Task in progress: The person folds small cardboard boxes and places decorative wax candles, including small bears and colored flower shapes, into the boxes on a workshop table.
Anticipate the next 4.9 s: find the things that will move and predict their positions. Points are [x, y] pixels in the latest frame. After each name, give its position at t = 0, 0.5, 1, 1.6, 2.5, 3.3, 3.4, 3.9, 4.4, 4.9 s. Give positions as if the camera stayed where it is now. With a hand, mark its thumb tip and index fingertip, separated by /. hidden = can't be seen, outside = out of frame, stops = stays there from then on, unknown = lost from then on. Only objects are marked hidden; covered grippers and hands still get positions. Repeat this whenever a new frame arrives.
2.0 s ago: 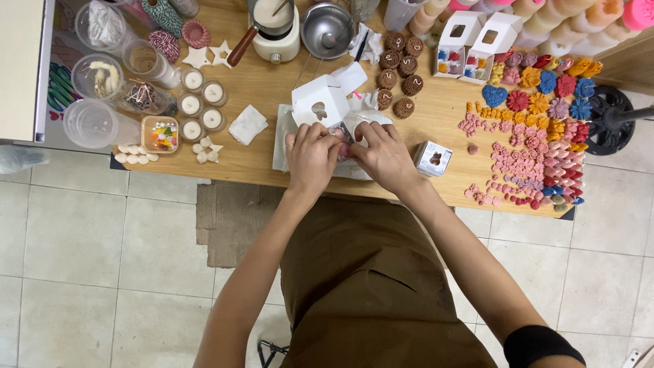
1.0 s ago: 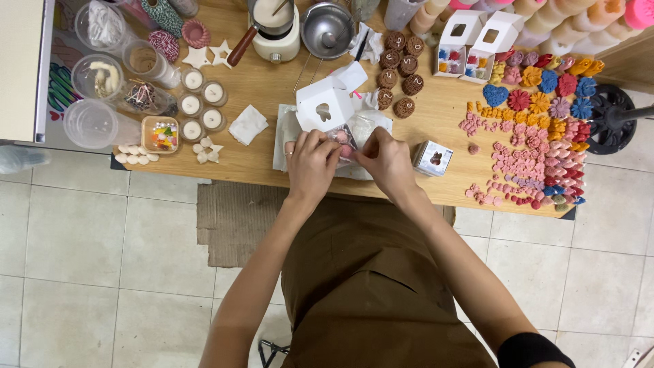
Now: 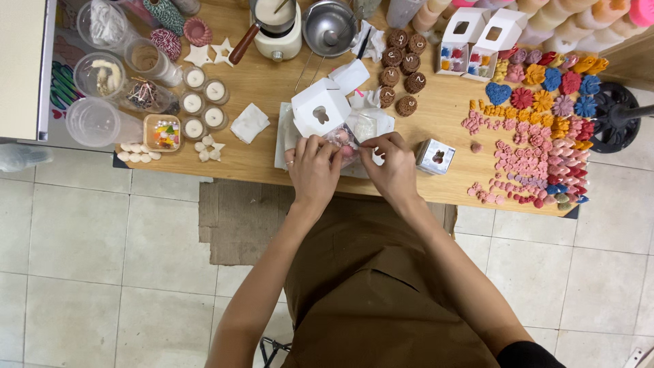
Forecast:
left hand: [341, 153]/[335, 153] [345, 154]/[338, 154] [345, 153]/[339, 156] [350, 156]/[342, 153] [338, 143]/[338, 135] [333, 145]/[336, 135] [332, 145]/[336, 137] [334, 143]/[336, 136] [339, 142]/[336, 137] [330, 137]/[322, 126]
right hand: [362, 149]/[365, 143] [357, 155]/[364, 150] [359, 151]/[365, 151] [360, 151]/[368, 146] [352, 140]/[351, 133] [352, 143]/[350, 134] [352, 143]/[349, 134] [348, 137]/[349, 128] [365, 125]/[368, 118] [377, 130]/[382, 124]

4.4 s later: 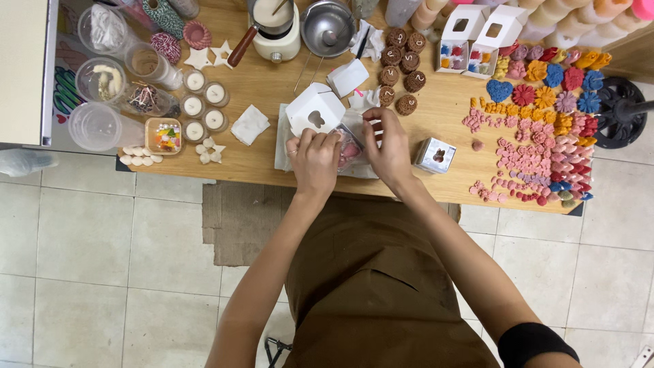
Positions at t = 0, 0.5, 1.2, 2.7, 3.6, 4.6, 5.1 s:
small pink wax candle: [349, 150] [349, 150] hidden hidden [347, 154] [334, 152] [326, 151]
left hand: [340, 141]/[337, 137] [331, 137]/[322, 126] [311, 156]/[311, 148] [322, 165]/[314, 159] [340, 173]/[321, 152] [328, 176]/[305, 148] [324, 174]/[311, 155]
right hand: [366, 124]/[369, 117] [378, 128]/[383, 123] [327, 151]/[327, 142] [332, 148]/[335, 139] [360, 155]/[363, 133] [321, 160]/[324, 153] [334, 152]/[336, 149]

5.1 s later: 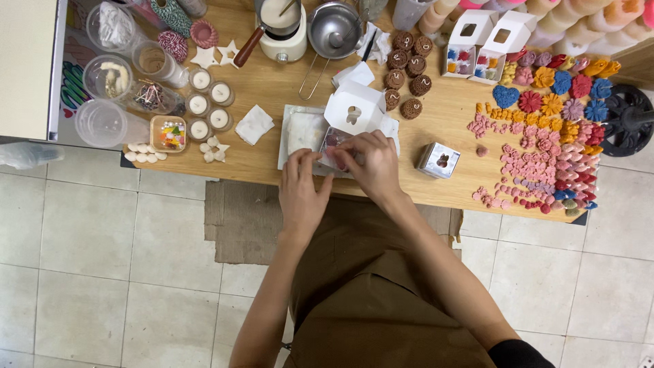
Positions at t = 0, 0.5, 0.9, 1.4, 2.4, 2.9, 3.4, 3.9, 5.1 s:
small pink wax candle: [332, 152] [355, 146] [340, 152] [330, 149] [330, 154] [326, 153] [329, 154] stops
left hand: [330, 175]/[317, 156] [324, 158]/[311, 131] [318, 149]/[309, 130] [320, 149]/[314, 146] [320, 148]/[314, 147] [318, 144]/[315, 145] [318, 153]/[317, 150] [326, 153]/[318, 153] [339, 164]/[337, 140]
right hand: [339, 153]/[342, 150] [369, 147]/[370, 144] [349, 153]/[350, 146] [341, 151]/[341, 146] [341, 160]/[344, 156] [334, 158]/[338, 156] [343, 155]/[343, 148] [356, 163]/[358, 153] [349, 168]/[351, 159]

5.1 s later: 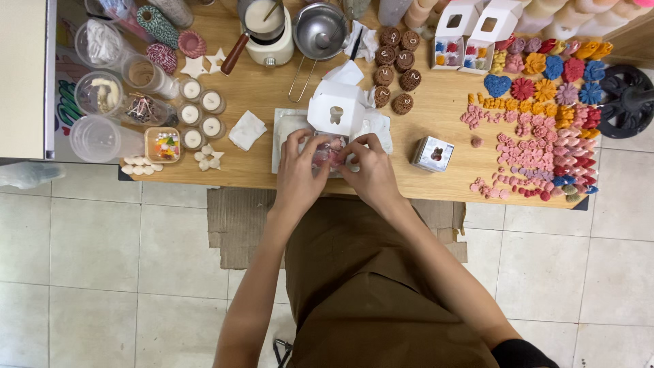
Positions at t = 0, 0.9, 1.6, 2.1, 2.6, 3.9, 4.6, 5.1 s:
small white window gift box with pink candles: [332, 137] [333, 130] [346, 143] [343, 145] [345, 147] [344, 149] [345, 149] [339, 148]
left hand: [330, 163]/[327, 139] [347, 162]/[297, 119] [359, 174]/[317, 130] [356, 176]/[320, 134] [351, 177]/[329, 136] [338, 176]/[325, 145] [333, 178]/[327, 146] [327, 172]/[316, 127]
right hand: [341, 167]/[342, 157] [352, 103]/[366, 66] [367, 143]/[364, 123] [361, 148]/[360, 138] [363, 150]/[362, 141] [340, 166]/[337, 152] [338, 171]/[336, 149] [334, 179]/[329, 153]

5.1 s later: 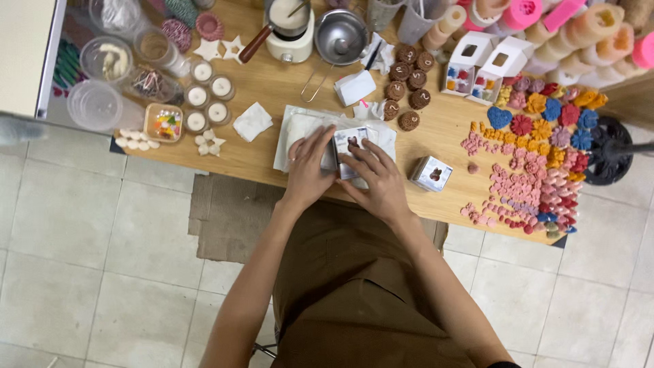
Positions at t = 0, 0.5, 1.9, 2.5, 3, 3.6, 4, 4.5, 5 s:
left hand: [335, 174]/[332, 127] [338, 175]/[332, 128] [335, 176]/[345, 142] [346, 178]/[345, 145] [341, 174]/[346, 145] [341, 173]/[346, 144] [340, 171]/[346, 144] [341, 170]/[346, 143] [345, 164]/[356, 127]
right hand: [342, 181]/[343, 155] [353, 179]/[343, 156] [352, 180]/[342, 156] [359, 180]/[377, 151] [362, 173]/[372, 135] [356, 172]/[377, 137] [353, 169]/[378, 138] [363, 161]/[384, 133] [378, 138]/[373, 129]

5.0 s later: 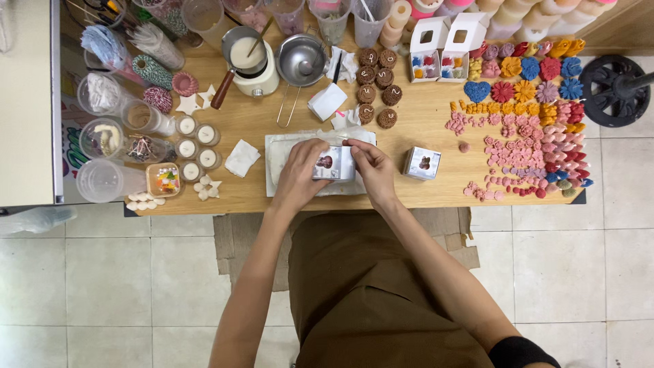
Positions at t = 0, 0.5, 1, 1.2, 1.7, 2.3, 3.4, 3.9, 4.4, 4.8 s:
small white window gift box with pink candles: [332, 163] [345, 172] [349, 160] [344, 159] [359, 167] [359, 175] [358, 173] [359, 170] [358, 172] [334, 166]
left hand: [329, 182]/[328, 146] [350, 191]/[339, 149] [367, 178]/[331, 136] [364, 172]/[326, 133] [365, 187]/[348, 140] [365, 197]/[349, 139] [366, 192]/[344, 144] [367, 184]/[344, 140] [364, 189]/[343, 147] [344, 184]/[323, 149]
right hand: [354, 149]/[348, 142] [364, 147]/[354, 135] [385, 134]/[373, 125] [369, 166]/[370, 148] [362, 174]/[360, 161] [369, 181]/[359, 171] [363, 175]/[364, 165] [361, 165]/[362, 157] [358, 166]/[369, 151] [366, 179]/[375, 156]

